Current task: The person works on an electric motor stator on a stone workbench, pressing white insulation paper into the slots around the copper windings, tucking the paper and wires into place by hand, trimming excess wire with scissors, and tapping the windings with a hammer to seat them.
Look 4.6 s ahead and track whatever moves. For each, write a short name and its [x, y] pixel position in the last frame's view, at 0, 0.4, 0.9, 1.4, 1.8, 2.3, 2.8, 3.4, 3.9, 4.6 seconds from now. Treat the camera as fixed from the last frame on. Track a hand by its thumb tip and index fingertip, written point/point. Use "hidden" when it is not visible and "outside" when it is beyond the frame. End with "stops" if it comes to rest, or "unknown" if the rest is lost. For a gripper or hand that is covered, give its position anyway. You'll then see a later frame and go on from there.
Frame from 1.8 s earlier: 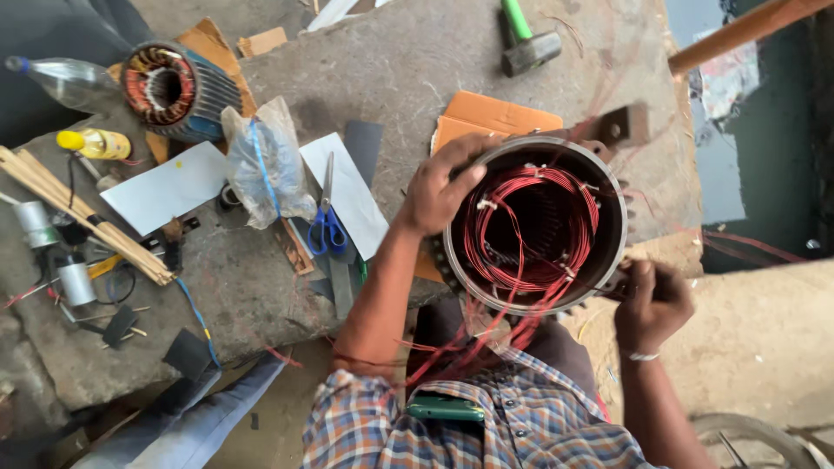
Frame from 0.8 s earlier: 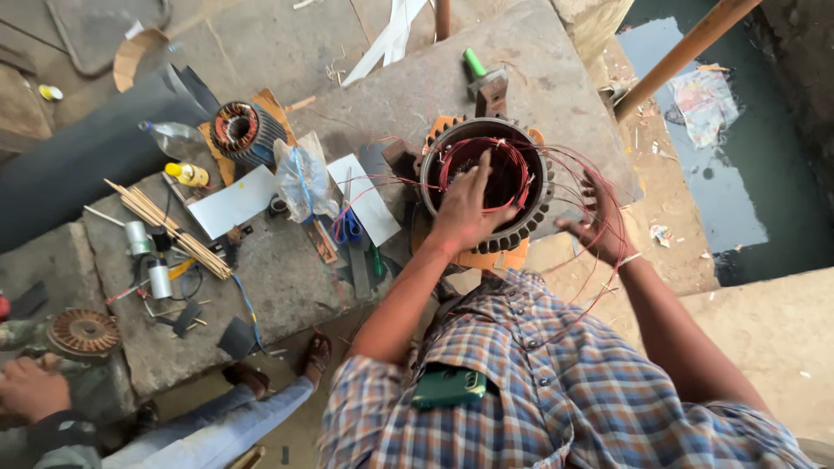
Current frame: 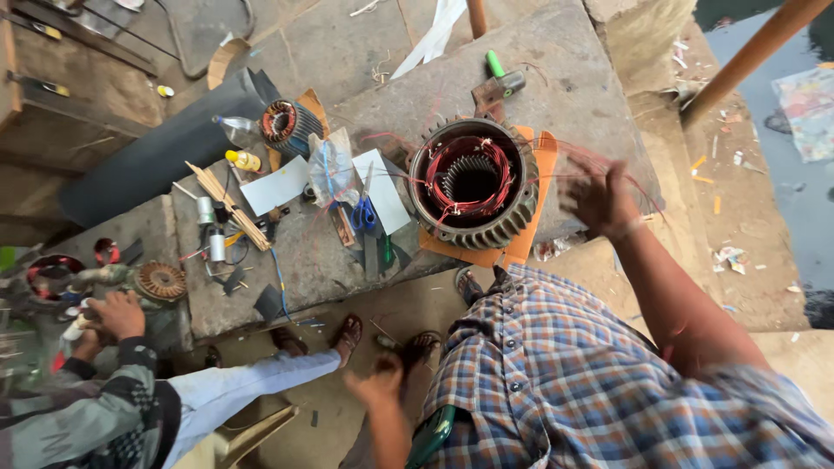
left hand: [345, 353]/[359, 344] [379, 238]/[368, 224] [507, 159]/[506, 150] [456, 103]/[457, 83] [490, 169]/[479, 154] [431, 116]/[432, 118] [467, 147]/[477, 133] [333, 165]/[341, 172] [105, 288]/[126, 292] [360, 238]/[356, 234]
right hand: [626, 159]/[569, 157] [624, 288]/[626, 286] [692, 361]/[685, 362] [722, 310]/[726, 305] [667, 186]/[667, 175] [518, 128]/[515, 134] [473, 151]/[482, 150] [613, 164]/[597, 183] [680, 187]/[654, 199] [734, 336]/[738, 346]

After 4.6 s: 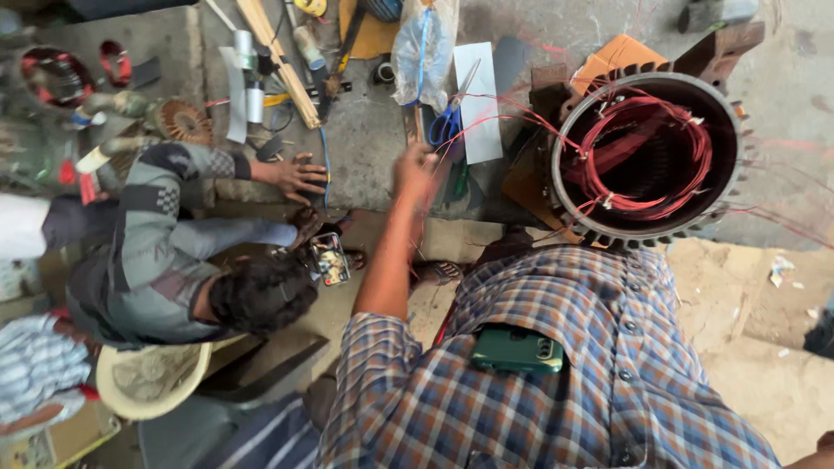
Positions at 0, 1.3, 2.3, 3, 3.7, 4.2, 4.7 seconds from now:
large motor stator with red copper windings: [646, 156] [646, 156] [638, 166] [648, 165] [652, 176] [649, 165] [635, 170]
white insulation paper sheet: [478, 103] [577, 272] outside outside [732, 137] [692, 142] [675, 137]
left hand: [437, 153]/[433, 144] [527, 304]/[554, 292] [619, 113]/[646, 93] [636, 121]/[671, 96] [637, 122]/[620, 89] [618, 122]/[592, 70] [583, 128]/[596, 105]
right hand: [813, 391]/[810, 399] [631, 312]/[631, 230] outside outside [763, 95]/[754, 77] [695, 96]/[674, 90] [660, 97]/[628, 87]

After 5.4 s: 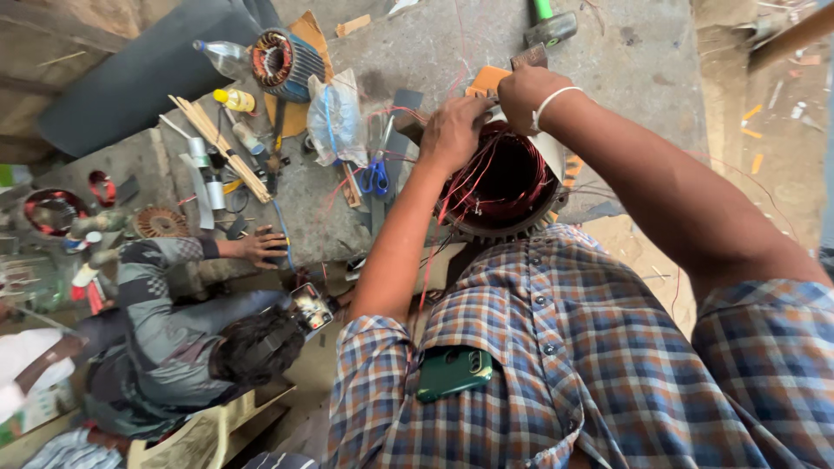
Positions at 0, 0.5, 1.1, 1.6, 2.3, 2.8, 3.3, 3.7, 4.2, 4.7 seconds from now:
large motor stator with red copper windings: [498, 175] [514, 176] [518, 178] [520, 174] [495, 172] [508, 161] [500, 171] [500, 165] [498, 164] [504, 166]
white insulation paper sheet: [537, 141] [562, 154] [561, 134] [563, 140] [574, 104] [649, 77] [531, 112] [522, 116] [513, 116] [512, 118]
left hand: [483, 115]/[491, 102] [513, 108]/[517, 112] [525, 94]/[539, 94] [520, 87]/[523, 92] [518, 148]/[523, 112] [478, 97]/[493, 100] [487, 152]/[496, 148] [489, 163]/[498, 157] [463, 133]/[454, 93] [456, 134]/[460, 127]
right hand: [528, 123]/[519, 111] [563, 132]/[566, 129] [562, 137]/[572, 115] [550, 103]/[538, 88] [602, 92]/[586, 62] [681, 115]/[650, 65] [542, 95]/[529, 83] [526, 95]/[519, 97] [518, 100]/[501, 93] [513, 109]/[504, 100]

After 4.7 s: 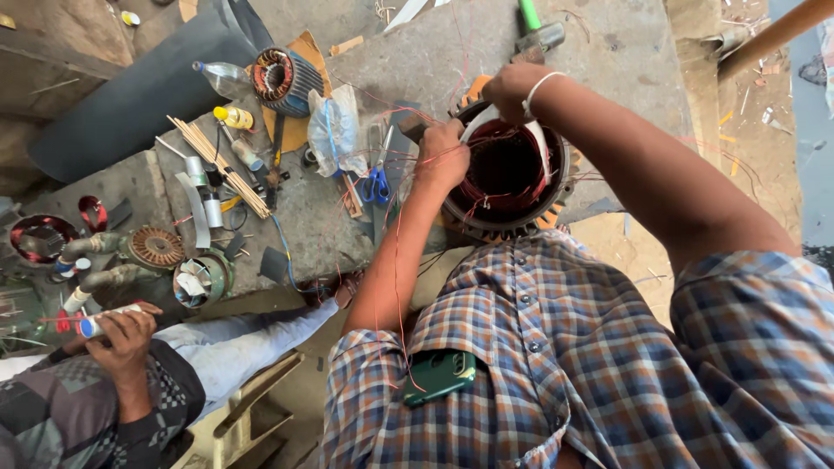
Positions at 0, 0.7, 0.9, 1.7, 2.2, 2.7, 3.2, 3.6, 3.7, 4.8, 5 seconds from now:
large motor stator with red copper windings: [506, 169] [501, 169] [500, 167] [501, 166] [503, 169] [503, 169] [505, 170] [500, 170] [500, 169] [517, 180] [519, 180]
white insulation paper sheet: [511, 124] [498, 114] [496, 111] [495, 117] [469, 134] [464, 138] [477, 124] [533, 140] [532, 139] [541, 121] [553, 127]
left hand: [458, 141]/[461, 134] [448, 129]/[455, 121] [453, 136]/[455, 129] [454, 143]/[453, 134] [457, 180]/[452, 166] [459, 189]/[457, 171] [463, 155]/[449, 133] [455, 139]/[459, 136] [456, 137]/[459, 136] [525, 103]/[542, 104] [541, 100]/[548, 108]
right hand: [510, 115]/[501, 108] [522, 107]/[499, 102] [522, 101]/[494, 94] [503, 117]/[494, 105] [469, 126]/[448, 128] [470, 131]/[454, 133] [484, 132]/[480, 113] [495, 114]/[498, 111] [496, 115]/[499, 111] [555, 132]/[560, 127] [566, 138]/[561, 129]

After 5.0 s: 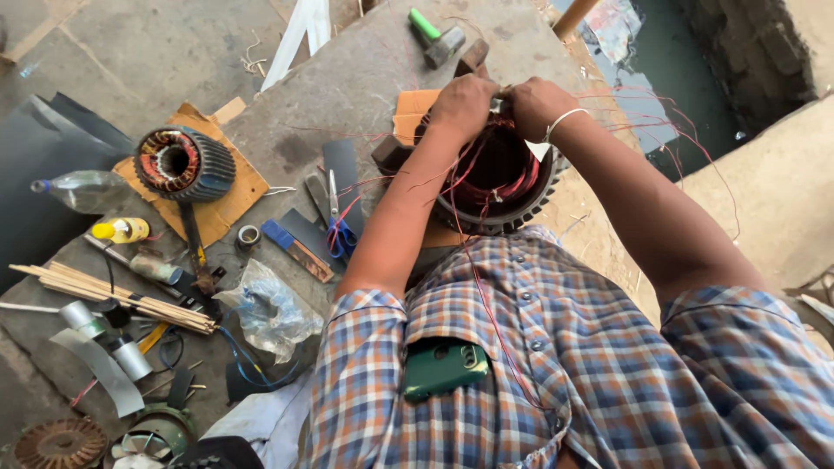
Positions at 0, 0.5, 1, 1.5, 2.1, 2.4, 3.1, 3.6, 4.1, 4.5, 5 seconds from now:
white insulation paper sheet: [503, 109] [532, 141] [513, 116] [514, 124] [549, 111] [548, 34] [506, 80] [505, 104] [522, 116] [523, 120] [509, 115]
left hand: [487, 88]/[493, 94] [486, 77]/[483, 85] [492, 130]/[496, 123] [486, 122]/[482, 121] [476, 101]/[475, 82] [500, 64]/[495, 64] [434, 66]/[427, 10] [458, 92]/[458, 89] [467, 108]/[469, 106] [464, 111]/[467, 112] [456, 110]/[457, 110]
right hand: [517, 115]/[507, 110] [509, 119]/[507, 108] [514, 114]/[510, 106] [504, 118]/[501, 114] [569, 103]/[558, 76] [524, 82]/[512, 30] [547, 111]/[552, 95] [531, 100]/[522, 91] [547, 110]/[535, 102] [542, 117]/[528, 109] [509, 106]/[498, 101]

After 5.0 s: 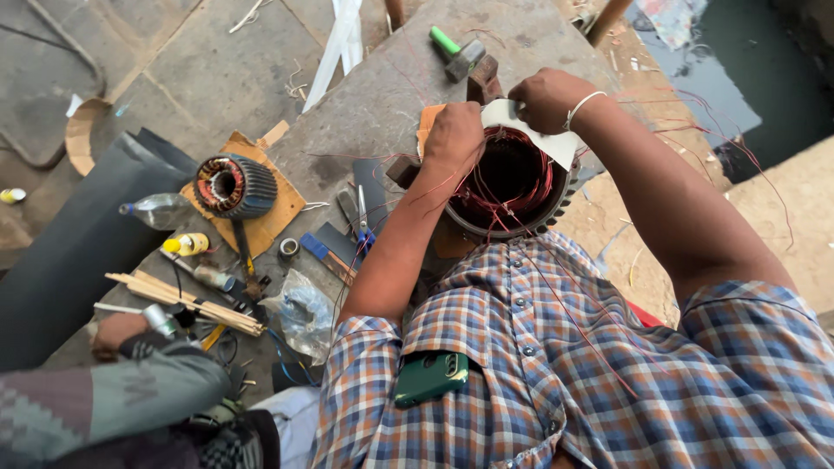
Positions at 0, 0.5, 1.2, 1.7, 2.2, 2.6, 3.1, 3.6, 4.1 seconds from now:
large motor stator with red copper windings: [508, 175] [500, 173] [498, 173] [498, 173] [494, 172] [491, 172] [491, 169] [498, 175] [502, 170]
white insulation paper sheet: [526, 125] [484, 124] [475, 120] [471, 121] [473, 123] [470, 122] [470, 126] [467, 129] [492, 115]
left hand: [473, 123]/[474, 123] [451, 140]/[453, 141] [441, 157]/[451, 139] [440, 166]/[442, 145] [443, 159]/[437, 145] [444, 162]/[437, 145] [436, 162]/[428, 140] [452, 144]/[448, 141] [483, 119]/[495, 101]
right hand: [526, 116]/[515, 112] [495, 127]/[495, 121] [508, 131]/[493, 121] [506, 131]/[492, 122] [471, 194]/[459, 184] [469, 199]/[451, 190] [478, 198]/[474, 194] [478, 124]/[475, 121] [521, 131]/[521, 126]

